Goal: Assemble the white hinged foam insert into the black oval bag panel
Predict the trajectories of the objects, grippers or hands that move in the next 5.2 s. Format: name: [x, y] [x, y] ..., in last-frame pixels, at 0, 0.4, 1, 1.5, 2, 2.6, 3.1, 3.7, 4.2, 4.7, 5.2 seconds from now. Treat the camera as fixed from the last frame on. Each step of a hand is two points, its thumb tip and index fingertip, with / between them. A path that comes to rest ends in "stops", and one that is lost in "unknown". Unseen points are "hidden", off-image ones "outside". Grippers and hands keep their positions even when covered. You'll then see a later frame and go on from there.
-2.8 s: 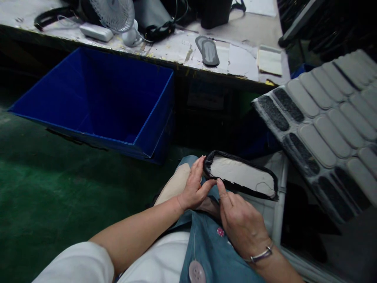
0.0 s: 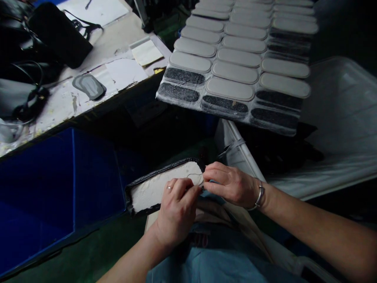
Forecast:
left hand: [194, 193]/[202, 190] [195, 194]/[205, 191] [195, 188]/[202, 188] [195, 189]/[200, 190] [137, 180]/[150, 171] [139, 179]/[152, 171] [141, 178]/[151, 169] [140, 177]/[150, 169] [136, 176]/[151, 170] [113, 178]/[143, 170] [153, 208]/[117, 185]
right hand: [210, 187]/[204, 190] [209, 187]/[206, 192] [211, 176]/[212, 157] [212, 168]/[200, 160] [210, 166]/[202, 159] [204, 161]/[200, 158] [215, 173]/[208, 160] [202, 174]/[201, 160] [203, 167]/[197, 163] [194, 179]/[199, 152] [183, 187]/[188, 156]

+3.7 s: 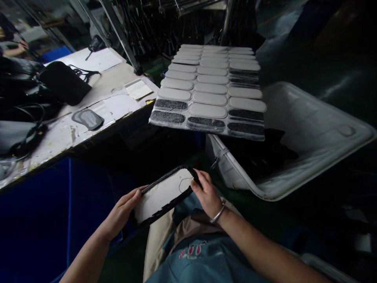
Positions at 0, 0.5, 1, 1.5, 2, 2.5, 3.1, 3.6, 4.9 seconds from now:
left hand: [140, 191]/[148, 184] [137, 190]/[149, 185] [117, 194]/[142, 185] [154, 217]/[119, 203] [131, 223]/[126, 204] [135, 228]/[125, 214] [129, 228]/[136, 211] [121, 227]/[136, 211] [139, 216]/[134, 209]
right hand: [194, 180]/[192, 169] [194, 174]/[189, 172] [188, 186]/[189, 162] [179, 194]/[180, 166] [176, 197]/[178, 165] [178, 197]/[177, 169] stops

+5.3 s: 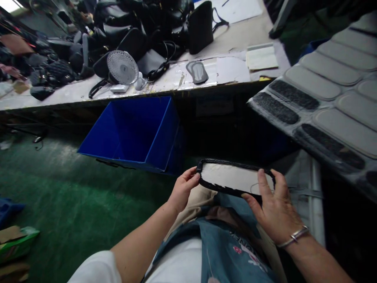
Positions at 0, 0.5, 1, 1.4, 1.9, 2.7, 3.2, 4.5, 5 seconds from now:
black bag with oval panel and white foam insert: [236, 178] [231, 177] [231, 177] [233, 178] [235, 177] [232, 176] [230, 176] stops
left hand: [199, 173]/[201, 167] [188, 155]/[203, 161] [210, 152]/[217, 159] [211, 157]/[213, 163] [206, 158]/[212, 159] [203, 164]/[207, 160] [201, 165]/[207, 159] [197, 168]/[201, 159] [195, 159]/[199, 158]
right hand: [244, 193]/[260, 168] [245, 192]/[259, 169] [245, 192]/[259, 168] [245, 193]/[259, 168] [244, 193]/[260, 169] [239, 163]/[236, 153] [205, 160]/[209, 160] [264, 166]/[251, 166] [267, 156]/[245, 164]

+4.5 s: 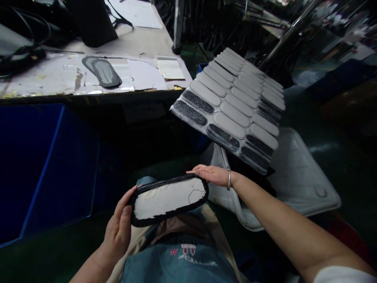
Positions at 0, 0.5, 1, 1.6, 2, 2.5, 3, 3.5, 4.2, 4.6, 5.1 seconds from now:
black bag with oval panel and white foam insert: [170, 200] [170, 197] [173, 199] [173, 197] [173, 196] [173, 197] [172, 197] [173, 197] [171, 193] [172, 194] [174, 192]
left hand: [130, 206]/[134, 189] [122, 197]/[132, 188] [129, 193]/[136, 188] [129, 191]/[137, 187] [133, 191]/[139, 185] [130, 192]/[137, 187] [129, 192]/[136, 187] [131, 192]/[137, 187] [183, 215]/[192, 175] [185, 214]/[192, 178] [194, 205]/[188, 171]
right hand: [195, 173]/[187, 174] [195, 162]/[183, 173] [188, 172]/[181, 179] [200, 169]/[188, 172] [201, 168]/[189, 173] [200, 176]/[188, 173] [192, 165]/[181, 174] [193, 171]/[184, 175] [197, 214]/[192, 169] [196, 210]/[194, 174] [213, 186]/[201, 174]

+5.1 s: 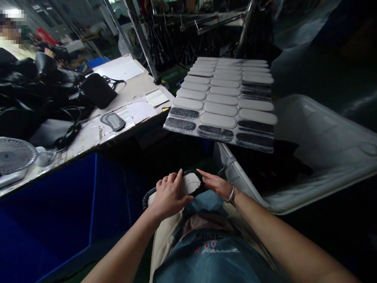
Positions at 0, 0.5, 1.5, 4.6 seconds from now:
left hand: [191, 196]/[181, 171] [193, 188]/[182, 172] [170, 216]/[167, 179] unknown
right hand: [203, 177]/[195, 170] [202, 180]/[196, 172] [197, 203]/[181, 170] unknown

